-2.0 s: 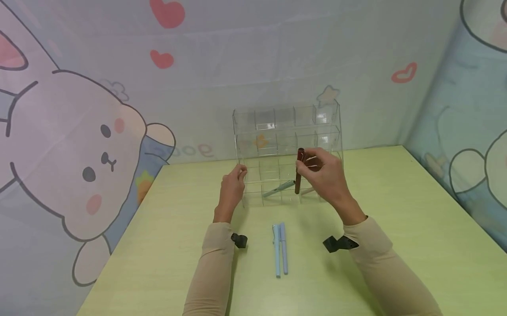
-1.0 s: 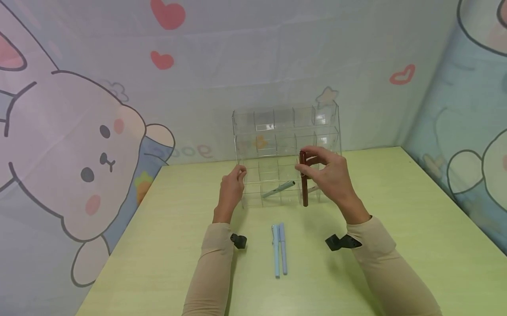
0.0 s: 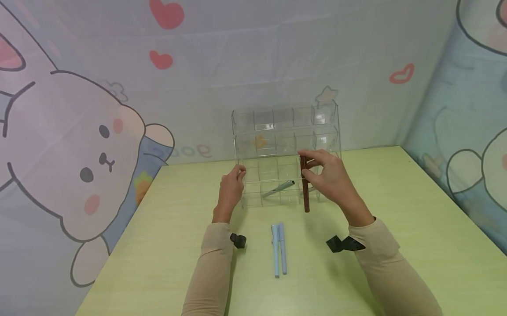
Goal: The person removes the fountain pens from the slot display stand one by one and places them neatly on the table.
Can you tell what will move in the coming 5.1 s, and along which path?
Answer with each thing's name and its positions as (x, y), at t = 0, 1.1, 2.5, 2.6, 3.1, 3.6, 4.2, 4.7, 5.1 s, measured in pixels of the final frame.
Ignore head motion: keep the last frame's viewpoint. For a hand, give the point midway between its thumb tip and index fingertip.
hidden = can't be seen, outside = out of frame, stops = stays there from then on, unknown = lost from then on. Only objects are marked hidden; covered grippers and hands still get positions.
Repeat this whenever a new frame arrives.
dark red-brown fountain pen: (305, 183) (304, 216) (294, 247) (294, 249) stops
right hand: (297, 162) (294, 191) (289, 217) (289, 219) (287, 225) stops

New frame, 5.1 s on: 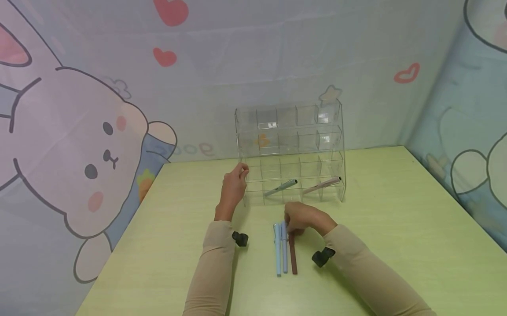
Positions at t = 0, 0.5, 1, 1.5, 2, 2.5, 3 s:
right hand: (286, 226) (286, 226) (286, 221) (286, 203) (298, 189) (312, 180) (320, 174)

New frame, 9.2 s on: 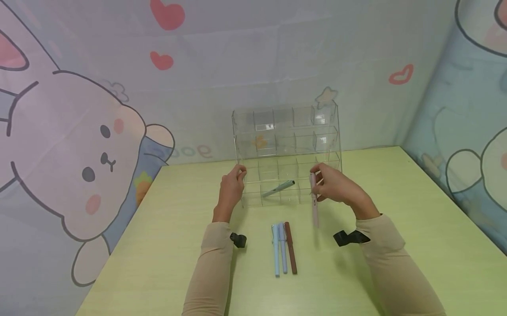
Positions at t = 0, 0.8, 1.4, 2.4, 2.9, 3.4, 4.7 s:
pinkish-beige fountain pen: (314, 200) (305, 225) (303, 240) (298, 247) stops
right hand: (306, 180) (294, 204) (290, 218) (290, 229) (289, 228) (288, 227) (290, 197)

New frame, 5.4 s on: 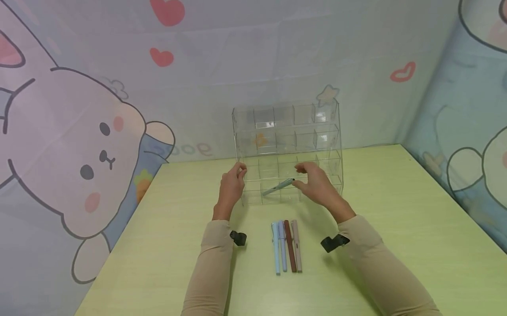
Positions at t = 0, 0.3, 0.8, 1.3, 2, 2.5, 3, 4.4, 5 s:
gray-green fountain pen: (279, 187) (279, 187) (279, 187) (279, 187) (281, 183) (295, 168) (303, 162) (313, 163) (318, 166)
right hand: (290, 174) (283, 174) (281, 179) (280, 183) (283, 177) (297, 160) (304, 154) (313, 147) (316, 147)

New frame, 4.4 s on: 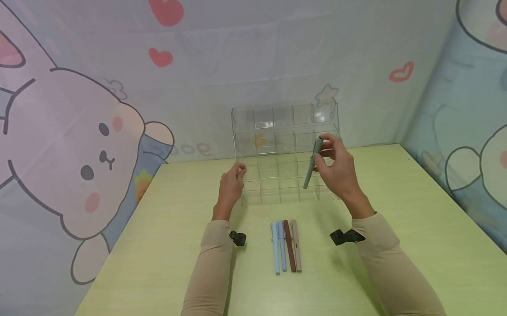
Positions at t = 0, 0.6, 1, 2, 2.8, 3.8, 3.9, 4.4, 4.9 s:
gray-green fountain pen: (312, 163) (317, 166) (323, 174) (324, 209) (324, 229) (316, 239) (315, 240) (311, 242) (308, 244)
right hand: (312, 147) (315, 147) (318, 154) (312, 185) (312, 204) (305, 213) (303, 214) (299, 217) (297, 220)

